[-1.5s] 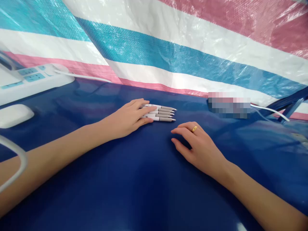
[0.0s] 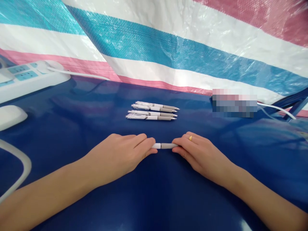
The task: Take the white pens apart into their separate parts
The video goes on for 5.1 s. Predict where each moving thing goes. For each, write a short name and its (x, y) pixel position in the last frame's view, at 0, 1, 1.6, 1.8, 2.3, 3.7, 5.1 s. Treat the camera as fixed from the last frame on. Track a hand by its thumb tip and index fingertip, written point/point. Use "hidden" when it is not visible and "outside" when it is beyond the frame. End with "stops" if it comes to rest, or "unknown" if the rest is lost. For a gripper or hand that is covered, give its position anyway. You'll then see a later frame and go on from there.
white pen with black refill: (155, 146) (157, 147) (157, 148) (158, 148) (158, 149) (161, 150) (157, 145)
left hand: (153, 152)/(151, 146) (154, 153)/(153, 146) (156, 153)/(154, 147) (156, 154)/(155, 147) (156, 155)/(154, 147) (158, 155)/(158, 148) (155, 152)/(154, 146)
right hand: (175, 149)/(172, 148) (173, 150)/(178, 155) (175, 150)/(168, 145) (174, 151)/(171, 152) (174, 153)/(172, 154) (175, 153)/(169, 150) (176, 148)/(174, 138)

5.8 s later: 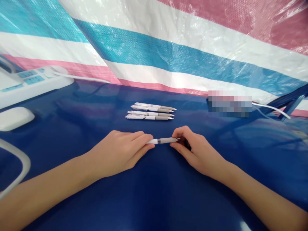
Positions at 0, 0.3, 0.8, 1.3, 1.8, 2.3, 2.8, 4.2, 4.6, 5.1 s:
white pen with black refill: (153, 141) (154, 141) (154, 142) (154, 142) (154, 142) (152, 141) (151, 142) (141, 141) (142, 141) (144, 142)
gray pen grip section: (167, 140) (166, 139) (166, 141) (166, 140) (167, 140) (168, 140) (168, 141) (202, 131) (170, 136) (170, 136)
small metal pen spring: hidden hidden hidden hidden hidden hidden hidden (186, 182) (186, 182) (203, 206)
small metal pen tip cone: hidden hidden hidden hidden hidden hidden hidden (225, 133) (200, 138) (181, 141)
left hand: (151, 146)/(153, 141) (150, 146)/(158, 139) (149, 146)/(157, 139) (149, 147)/(158, 139) (149, 146)/(157, 139) (149, 146)/(155, 140) (148, 146)/(153, 141) (142, 143)/(145, 143) stops
right hand: (173, 144)/(173, 140) (174, 139)/(173, 144) (172, 141)/(170, 140) (173, 144)/(175, 143) (175, 143)/(175, 142) (174, 144)/(173, 142) (175, 146)/(177, 145) (211, 134)/(216, 133) (176, 143)/(175, 137) (204, 207)/(201, 207)

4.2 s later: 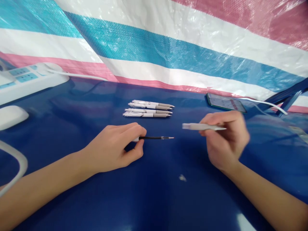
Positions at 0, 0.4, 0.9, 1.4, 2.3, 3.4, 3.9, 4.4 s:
white pen with black refill: (138, 139) (139, 139) (141, 140) (142, 137) (153, 141) (153, 143) (158, 148) (149, 132)
gray pen grip section: (198, 127) (167, 133) stops
small metal pen spring: (182, 178) (182, 178) (200, 200) (189, 180) (169, 143) (166, 144) (165, 147) hidden
small metal pen tip cone: (222, 128) (197, 133) (178, 138) stops
left hand: (140, 141)/(143, 141) (142, 140)/(144, 140) (140, 139)/(143, 139) (143, 138)/(147, 137) (146, 144)/(153, 140) (147, 146)/(154, 140) (144, 151)/(159, 146) (145, 138)/(151, 130)
right hand: (208, 129)/(212, 128) (173, 140)/(173, 134) (202, 201)/(198, 201) (190, 173)/(185, 179) (178, 148)/(170, 147) (176, 148)/(167, 148) (174, 154)/(166, 154) (207, 188)/(199, 173)

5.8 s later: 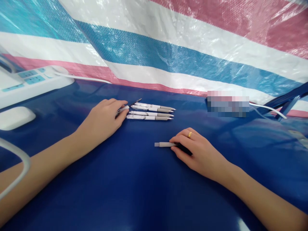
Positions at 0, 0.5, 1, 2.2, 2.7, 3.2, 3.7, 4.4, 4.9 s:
gray pen grip section: (165, 144) (162, 151) (161, 155) (161, 151) (163, 158) (163, 169) (163, 160) (153, 137) (153, 140)
small metal pen tip cone: hidden hidden hidden (169, 152) hidden hidden hidden (178, 135) hidden
left hand: (127, 109)/(128, 104) (154, 151)/(156, 139) (160, 160)/(143, 160) (157, 153)/(154, 155) (158, 159)/(159, 159) (159, 170)/(144, 183) (159, 157)/(151, 175) (153, 143)/(151, 146) (156, 146)/(152, 146)
right hand: (175, 147)/(170, 145) (172, 156)/(165, 151) (170, 158)/(169, 160) (172, 156)/(166, 154) (176, 164)/(169, 162) (179, 181)/(170, 174) (172, 176)/(168, 160) (182, 141)/(173, 134) (179, 145)/(167, 139)

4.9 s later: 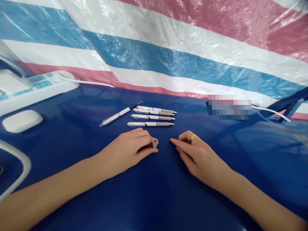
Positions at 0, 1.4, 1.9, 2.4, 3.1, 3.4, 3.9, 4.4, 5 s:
white pen with gray grip: (151, 124) (151, 124) (151, 124) (151, 124) (150, 125) (149, 123) (152, 141) (153, 162) (155, 161)
left hand: (157, 149)/(154, 150) (154, 156)/(154, 139) (140, 130)/(140, 132) (140, 130)/(142, 126) (143, 129)/(142, 126) (142, 128)/(142, 125) (141, 144)/(144, 141) (144, 162)/(142, 165) (153, 165)/(149, 162)

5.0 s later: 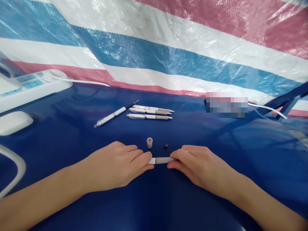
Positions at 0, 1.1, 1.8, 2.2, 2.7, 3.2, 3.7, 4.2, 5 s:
white pen with gray grip: (152, 161) (154, 160) (153, 160) (159, 165) (154, 159) (151, 158) (152, 157) (151, 157) (150, 160)
left hand: (149, 166)/(145, 162) (151, 163)/(146, 162) (153, 163)/(143, 170) (154, 169)/(153, 164) (152, 164)/(147, 164) (149, 162)/(141, 164) (150, 161)/(143, 161) (148, 162)/(142, 162) (148, 164)/(149, 161)
right hand: (170, 166)/(172, 166) (166, 165)/(169, 164) (168, 165)/(169, 165) (166, 168)/(164, 170) (167, 162)/(166, 164) (167, 161)/(169, 160) (168, 163)/(171, 159) (167, 161)/(165, 158) (173, 168)/(172, 167)

